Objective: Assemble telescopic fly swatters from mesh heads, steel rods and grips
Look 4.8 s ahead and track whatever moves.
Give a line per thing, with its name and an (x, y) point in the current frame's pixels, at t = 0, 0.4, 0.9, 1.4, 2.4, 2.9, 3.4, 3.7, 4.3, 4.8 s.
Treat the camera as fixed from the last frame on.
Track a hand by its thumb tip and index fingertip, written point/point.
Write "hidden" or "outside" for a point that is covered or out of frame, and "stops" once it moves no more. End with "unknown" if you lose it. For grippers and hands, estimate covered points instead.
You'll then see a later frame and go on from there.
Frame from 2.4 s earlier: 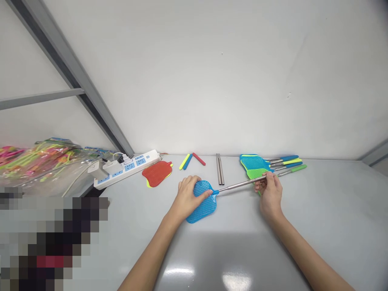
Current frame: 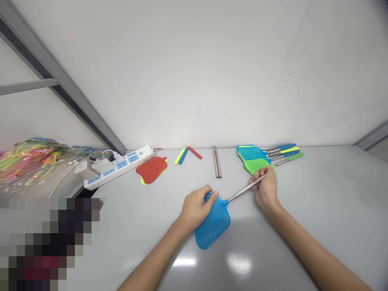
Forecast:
blue mesh swatter head: (213, 222) (211, 225) (207, 226) (209, 226) (206, 200) (207, 200) (204, 196) (203, 196) (198, 190) (200, 193)
telescopic steel rod: (247, 188) (246, 191) (244, 194) (247, 191) (255, 186) (256, 184) (251, 181) (251, 181) (247, 180) (248, 177)
left hand: (216, 192)/(214, 200) (214, 192)/(213, 201) (214, 192)/(210, 203) (213, 192)/(211, 202) (204, 183)/(205, 187) (204, 182)/(207, 185) (200, 178)/(204, 182) (199, 178)/(205, 181) (189, 171)/(197, 176) (196, 175)/(203, 178)
right hand: (271, 165)/(263, 175) (270, 168)/(262, 178) (269, 172)/(263, 182) (265, 171)/(259, 180) (273, 175)/(268, 182) (272, 174)/(267, 180) (262, 170)/(260, 177) (259, 171)/(259, 178) (252, 171)/(248, 177) (242, 173)/(237, 178)

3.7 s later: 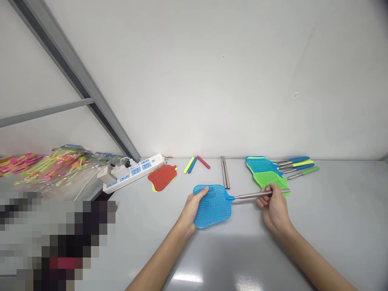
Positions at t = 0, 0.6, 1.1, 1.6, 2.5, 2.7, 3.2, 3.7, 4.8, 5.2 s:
blue mesh swatter head: (212, 206) (206, 200) (209, 203) (213, 205) (215, 207) (215, 206) (227, 213) (269, 244) (292, 254) (310, 256)
telescopic steel rod: (261, 194) (256, 193) (258, 189) (262, 186) (263, 187) (264, 186) (266, 181) (254, 179) (238, 190) (236, 195)
blue handle grip: (193, 165) (193, 165) (193, 165) (193, 165) (193, 165) (193, 165) (193, 165) (193, 165) (192, 173) (198, 173)
left hand: (209, 188)/(213, 191) (199, 180)/(206, 185) (205, 185)/(212, 188) (208, 186)/(218, 188) (209, 186)/(217, 190) (209, 186)/(217, 191) (200, 182)/(200, 176) (201, 180)/(199, 172) (189, 177)/(189, 171) (185, 170)/(191, 173)
right hand: (269, 184)/(269, 191) (262, 183)/(258, 189) (252, 185)/(246, 190) (250, 186)/(247, 190) (243, 191)/(236, 192) (244, 191)/(236, 192) (254, 183)/(249, 191) (249, 185)/(249, 191) (241, 189)/(229, 196) (239, 196)/(225, 191)

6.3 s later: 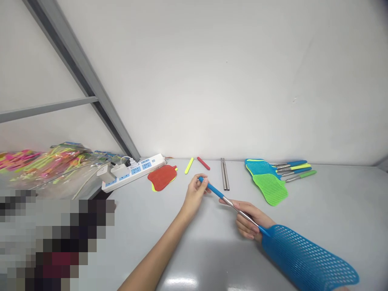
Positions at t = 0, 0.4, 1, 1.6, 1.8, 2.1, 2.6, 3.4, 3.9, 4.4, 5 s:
blue mesh swatter head: (308, 258) (305, 259) (276, 281) (280, 279) (283, 277) (285, 275) (298, 268) (275, 275) (272, 278) (284, 279) (316, 270)
telescopic steel rod: (238, 210) (236, 213) (227, 232) (232, 236) (233, 236) (234, 233) (236, 221) (231, 233) (226, 236) (231, 233) (240, 220)
blue handle grip: (211, 188) (210, 191) (205, 203) (209, 205) (211, 206) (212, 204) (214, 196) (209, 204) (208, 212) (213, 211) (217, 197)
left hand: (206, 179)/(206, 176) (200, 178)/(204, 180) (197, 188)/(198, 196) (197, 192)/(203, 199) (197, 192)/(205, 199) (198, 190)/(206, 199) (204, 183)/(210, 188) (197, 182)/(192, 191) (193, 187)/(190, 201) (195, 188)/(193, 202) (206, 184)/(207, 186)
right hand: (233, 204)/(220, 202) (230, 206)/(228, 216) (219, 217)/(229, 241) (222, 214)/(231, 238) (224, 213)/(232, 237) (225, 210)/(232, 234) (229, 204)/(235, 226) (222, 216)/(223, 235) (222, 223)/(235, 242) (226, 220)/(239, 237) (232, 206)/(239, 218)

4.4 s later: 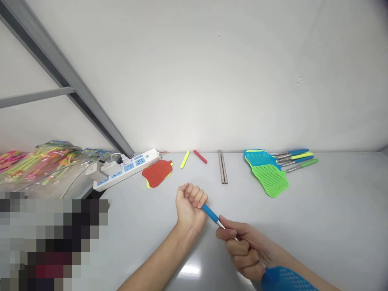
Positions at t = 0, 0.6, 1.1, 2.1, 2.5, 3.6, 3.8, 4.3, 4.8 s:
blue mesh swatter head: (286, 280) (321, 269) (328, 186) (268, 162) (271, 164) (259, 168) (249, 170) (233, 179) (188, 174)
telescopic steel rod: (228, 231) (238, 216) (252, 184) (261, 202) (258, 204) (252, 210) (248, 215) (248, 228) (223, 197)
blue handle grip: (207, 210) (212, 194) (219, 185) (256, 249) (248, 246) (244, 259) (244, 266) (263, 275) (268, 225)
left hand: (190, 184)/(188, 199) (201, 179)/(202, 182) (212, 182)/(212, 184) (263, 239)/(267, 252) (255, 228)/(259, 243) (246, 223)/(255, 240) (245, 221)/(256, 238) (249, 219)/(266, 250) (225, 192)/(234, 200)
right hand: (223, 217)/(237, 235) (229, 201)/(237, 215) (251, 182)/(250, 185) (265, 168)/(250, 175) (267, 168)/(249, 176) (256, 175)/(238, 183) (247, 180)/(229, 187) (237, 187)/(222, 199) (230, 201)/(223, 203)

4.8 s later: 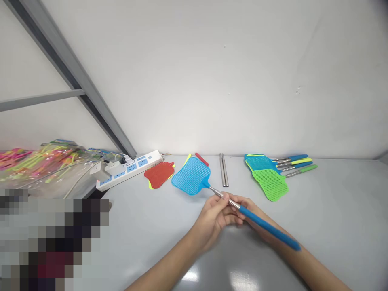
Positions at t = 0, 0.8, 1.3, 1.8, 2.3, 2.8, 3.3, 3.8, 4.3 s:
blue mesh swatter head: (192, 175) (181, 184) (191, 187) (198, 203) (199, 205) (200, 204) (199, 203) (199, 202) (197, 201)
telescopic steel rod: (226, 199) (223, 187) (232, 194) (246, 211) (247, 212) (247, 210) stops
blue handle grip: (269, 227) (257, 191) (272, 203) (287, 219) (289, 223) (288, 218) (288, 217) stops
left hand: (227, 194)/(236, 202) (211, 184)/(218, 179) (214, 186)/(223, 194) (230, 200)/(234, 217) (225, 202)/(232, 224) (226, 202)/(225, 222) (228, 200)/(226, 219) (226, 199)/(224, 220) (224, 197)/(221, 219)
right hand: (232, 204)/(225, 205) (246, 192)/(237, 185) (244, 193)/(239, 193) (235, 203)/(235, 219) (229, 206)/(236, 223) (231, 204)/(240, 220) (232, 203)/(241, 219) (233, 203)/(243, 217) (234, 202)/(245, 216)

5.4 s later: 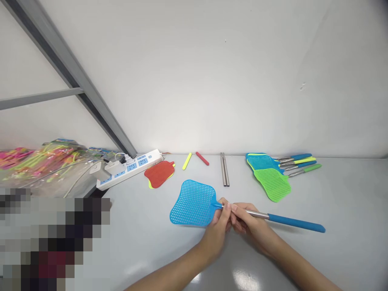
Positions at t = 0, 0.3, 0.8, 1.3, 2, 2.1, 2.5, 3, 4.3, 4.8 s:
blue mesh swatter head: (194, 204) (194, 202) (194, 200) (194, 195) (187, 184) (186, 182) (179, 178) (170, 176) (150, 211) (151, 212)
telescopic steel rod: (250, 213) (250, 212) (247, 209) (244, 209) (242, 205) (243, 205) (241, 201) (241, 197) (228, 208) (225, 209)
blue handle grip: (296, 223) (297, 225) (288, 219) (287, 224) (297, 229) (298, 230) (303, 225) (308, 218) (294, 208) (289, 210)
left hand: (226, 202)/(231, 221) (227, 200)/(232, 221) (221, 198)/(231, 218) (221, 196)/(226, 211) (212, 187)/(213, 200) (210, 185)/(211, 198) (202, 180)/(205, 194) (193, 176)/(197, 187) (222, 196)/(224, 212) (229, 199)/(235, 222)
right hand: (232, 205)/(236, 226) (232, 204)/(236, 225) (233, 202)/(236, 222) (231, 202)/(236, 221) (235, 200)/(241, 217) (236, 200)/(242, 217) (240, 198)/(249, 216) (245, 196)/(255, 213) (238, 204)/(248, 222) (234, 206)/(241, 225)

